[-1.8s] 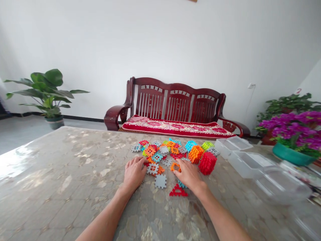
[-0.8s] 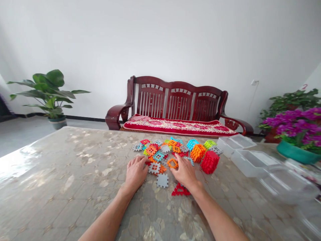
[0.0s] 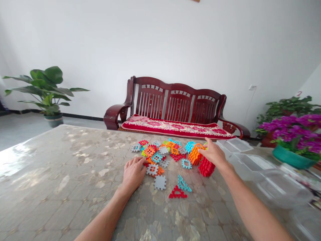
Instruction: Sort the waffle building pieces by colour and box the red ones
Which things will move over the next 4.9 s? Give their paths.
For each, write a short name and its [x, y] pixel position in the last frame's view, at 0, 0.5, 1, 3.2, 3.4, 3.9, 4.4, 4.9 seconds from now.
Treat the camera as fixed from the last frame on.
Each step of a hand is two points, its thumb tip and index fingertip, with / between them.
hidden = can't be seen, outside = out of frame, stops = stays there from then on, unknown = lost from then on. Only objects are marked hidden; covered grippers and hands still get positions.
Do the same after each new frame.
grey square window piece: [165, 163] [165, 163] [165, 163] [165, 163] [165, 163] [165, 163] [166, 164] [175, 161]
blue triangle piece: [183, 184] [183, 184] [183, 184] [183, 184] [183, 184] [179, 178] [179, 175] [179, 172]
right hand: [199, 149]/[203, 137] [194, 154]/[192, 146] [185, 169]/[181, 162] [192, 141]/[193, 134] [188, 145]/[187, 138] [184, 183]/[176, 174] [165, 167]/[164, 164] [180, 159]/[177, 158]

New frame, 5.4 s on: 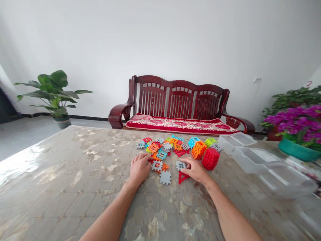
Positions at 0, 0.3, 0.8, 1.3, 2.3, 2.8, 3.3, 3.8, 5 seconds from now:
grey square window piece: [182, 165] [181, 163] [180, 163] [179, 163] [223, 144] [225, 142] hidden hidden hidden
blue square window piece: [161, 155] [161, 155] [161, 155] [161, 155] [161, 155] [161, 155] [161, 155] [162, 151] [178, 154]
right hand: [182, 170]/[179, 160] [181, 167]/[180, 159] [181, 167]/[180, 158] [182, 168]/[180, 159] [219, 146]/[224, 141] [221, 143]/[224, 140] [172, 158]/[163, 153] [170, 155]/[163, 150] [178, 156]/[179, 151]

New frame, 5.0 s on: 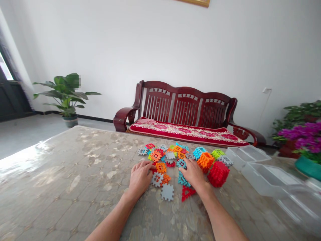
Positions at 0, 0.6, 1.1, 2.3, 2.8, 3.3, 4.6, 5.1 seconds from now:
blue square window piece: [182, 164] [186, 156] [201, 147] hidden hidden hidden hidden hidden
grey square window piece: [171, 163] [171, 163] [171, 163] hidden hidden [183, 161] hidden hidden
right hand: [182, 167]/[183, 161] [185, 157]/[188, 150] [201, 147]/[206, 143] [176, 159]/[175, 154] [177, 159]/[176, 156] [189, 162]/[184, 154] [172, 171]/[173, 160] [174, 169]/[176, 158]

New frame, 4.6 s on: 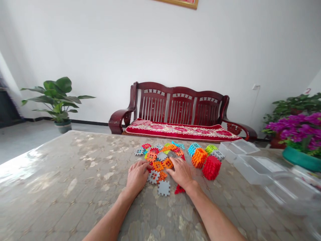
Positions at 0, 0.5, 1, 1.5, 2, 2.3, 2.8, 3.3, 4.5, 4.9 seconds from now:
orange square window piece: [168, 163] [169, 162] [190, 145] [203, 149] hidden hidden hidden hidden hidden hidden
orange square window piece: [157, 166] [157, 166] [157, 166] [157, 166] [157, 166] [157, 166] [161, 163] [176, 159] [204, 148] [201, 150]
left hand: [146, 172]/[151, 170] [145, 172]/[152, 170] [146, 172]/[152, 170] [145, 172]/[151, 170] [145, 172]/[152, 170] [147, 171]/[154, 168] [148, 171]/[158, 165] [149, 170]/[157, 166] [148, 171]/[156, 168] [148, 170]/[155, 168]
right hand: [168, 169]/[169, 158] [170, 167]/[171, 156] [191, 149]/[194, 139] [203, 150]/[207, 144] [188, 152]/[186, 146] [169, 168]/[161, 163] [164, 167]/[160, 162] [178, 159]/[177, 153] [203, 149]/[208, 139] [198, 149]/[200, 140]

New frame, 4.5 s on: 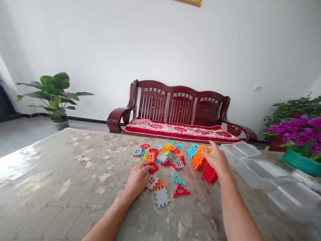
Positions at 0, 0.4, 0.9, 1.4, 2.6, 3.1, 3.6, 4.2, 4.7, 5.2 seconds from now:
grey solid square piece: [162, 157] [162, 157] [162, 157] [162, 159] [177, 160] [210, 145] [218, 156] hidden hidden hidden
left hand: [147, 172]/[155, 169] [146, 172]/[154, 170] [145, 172]/[153, 169] [145, 172]/[153, 170] [146, 173]/[153, 170] [146, 172]/[153, 170] [145, 171]/[152, 169] [142, 170]/[148, 164] [146, 156]/[151, 150] [183, 147]/[181, 142]
right hand: [204, 151]/[210, 140] [199, 151]/[201, 141] [165, 165]/[163, 154] [165, 164]/[163, 162] [177, 163]/[176, 154] [207, 147]/[211, 139] [219, 151]/[222, 146] [177, 167]/[174, 166] [181, 165]/[177, 162] [185, 167]/[179, 170]

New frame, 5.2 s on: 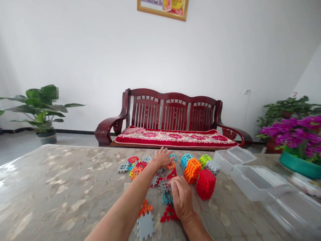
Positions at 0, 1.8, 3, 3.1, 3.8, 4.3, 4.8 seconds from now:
grey square window piece: [166, 186] [165, 205] stops
lime green solid square piece: hidden [156, 179] [156, 180] [156, 180] [156, 180] [166, 175] [167, 184]
left hand: [174, 158]/[173, 151] [137, 165]/[136, 163] [122, 192]/[124, 180] stops
right hand: [174, 183]/[168, 188] [173, 178]/[168, 180] [160, 177]/[158, 176] [159, 178]/[158, 177] [160, 185]/[156, 171] [171, 181]/[167, 165] [169, 188]/[164, 174]

